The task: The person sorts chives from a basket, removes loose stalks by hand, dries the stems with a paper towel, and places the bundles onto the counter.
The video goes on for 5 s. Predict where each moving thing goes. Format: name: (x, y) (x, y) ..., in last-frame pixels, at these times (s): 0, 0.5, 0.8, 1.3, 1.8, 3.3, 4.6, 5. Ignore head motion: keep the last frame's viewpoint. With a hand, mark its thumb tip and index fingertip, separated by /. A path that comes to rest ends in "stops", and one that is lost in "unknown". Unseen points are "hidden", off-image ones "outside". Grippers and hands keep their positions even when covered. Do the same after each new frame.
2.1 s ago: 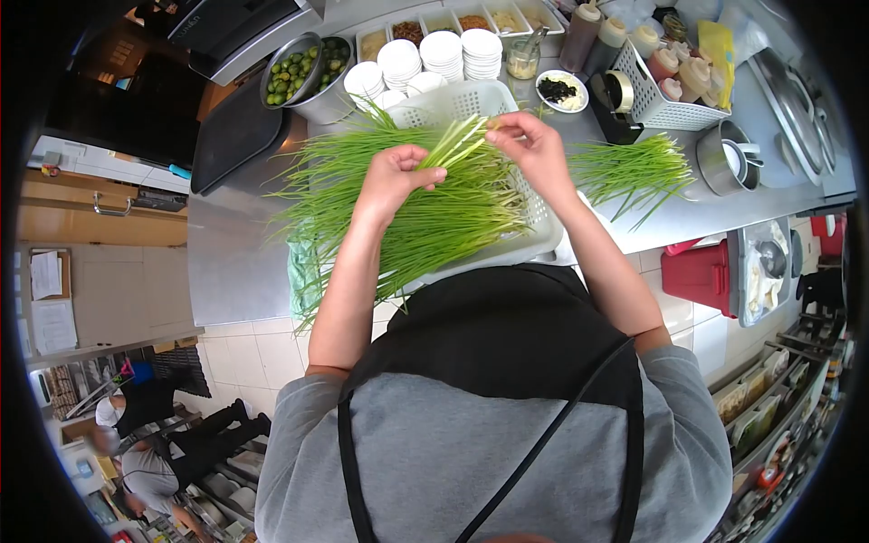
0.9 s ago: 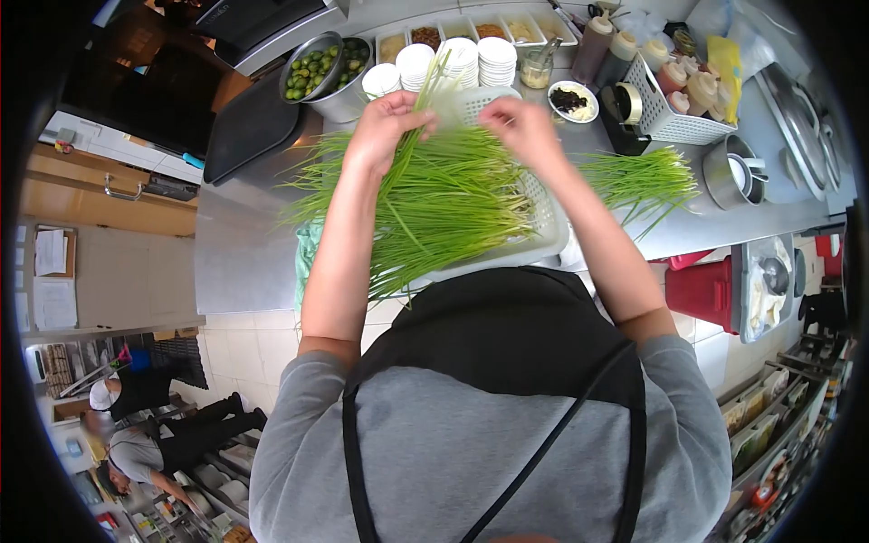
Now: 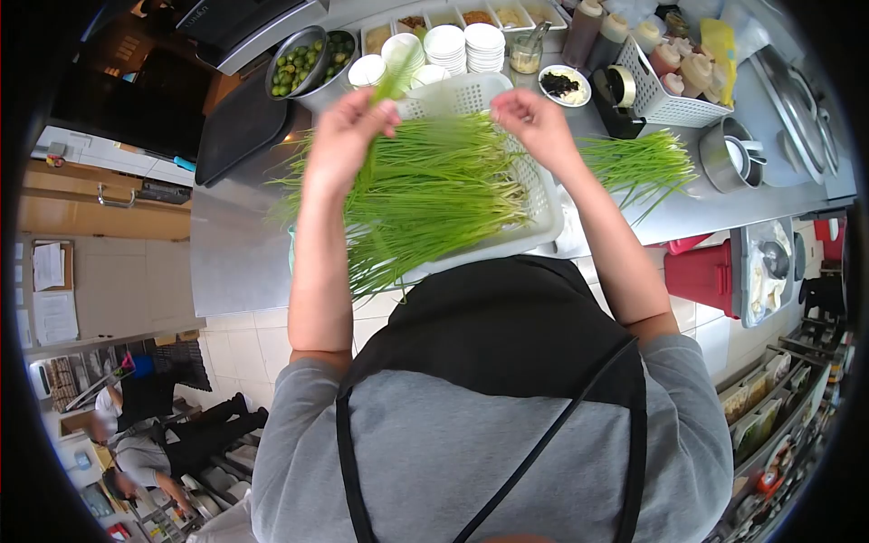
small bunch of green chives: (375, 122) (229, 112) (300, 103) (448, 221) (423, 173) (468, 157) (480, 178) (482, 170)
white paper towel: (570, 228) (570, 228) (570, 228) (570, 228) (570, 228) (570, 228) (599, 202) (626, 179)
left hand: (395, 108)/(402, 101) (188, 80)/(213, 45) (340, 98)/(334, 82) (473, 228)/(468, 205) (444, 184)/(444, 170) (493, 154)/(486, 150) (504, 167)/(497, 165) (504, 160)/(502, 161)
right hand: (496, 117)/(496, 110) (458, 187)/(459, 179) (475, 174)/(476, 163) (545, 154)/(548, 147) (508, 175)/(504, 166) (573, 145)/(565, 138) (587, 200)/(586, 200) (610, 159)/(608, 162)

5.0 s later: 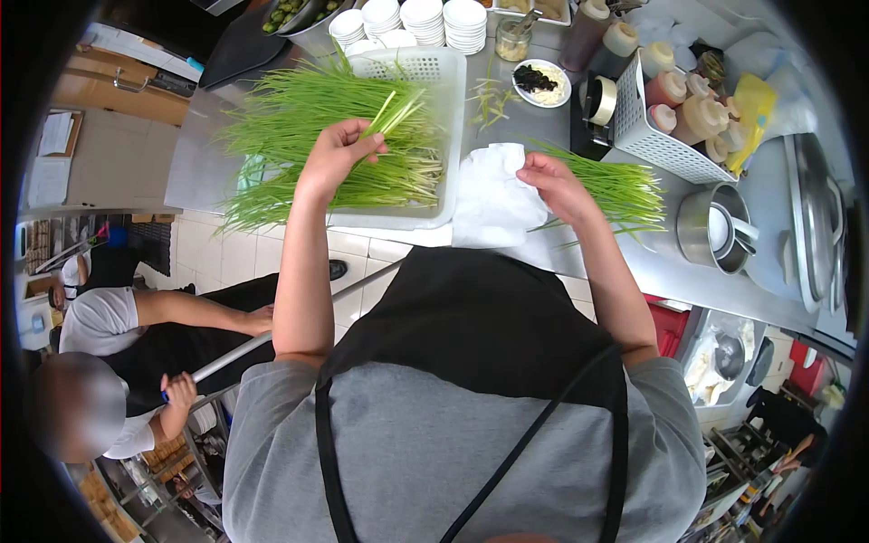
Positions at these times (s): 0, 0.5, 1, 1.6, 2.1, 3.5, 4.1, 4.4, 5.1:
small bunch of green chives: (358, 143) (424, 201) (430, 203) (422, 131) (423, 121) (423, 100) (443, 98) (440, 104) (432, 83)
white paper towel: (497, 190) (496, 177) (540, 136) (454, 82) (441, 44) (458, 61) (451, 99) (448, 121) (477, 101)
left hand: (383, 137)/(386, 138) (483, 231)/(484, 228) (481, 232)/(481, 230) (448, 108)/(457, 109) (437, 118)/(438, 132) (423, 116)/(431, 136) (454, 115)/(454, 127) (417, 61)/(429, 65) (447, 36)/(475, 42)
right hand: (524, 168)/(522, 170) (520, 161)/(515, 163) (607, 125)/(581, 108) (492, 104)/(473, 84) (445, 46)/(447, 28) (458, 31)/(454, 41) (448, 70)/(432, 73) (419, 85)/(420, 98) (447, 76)/(447, 68)

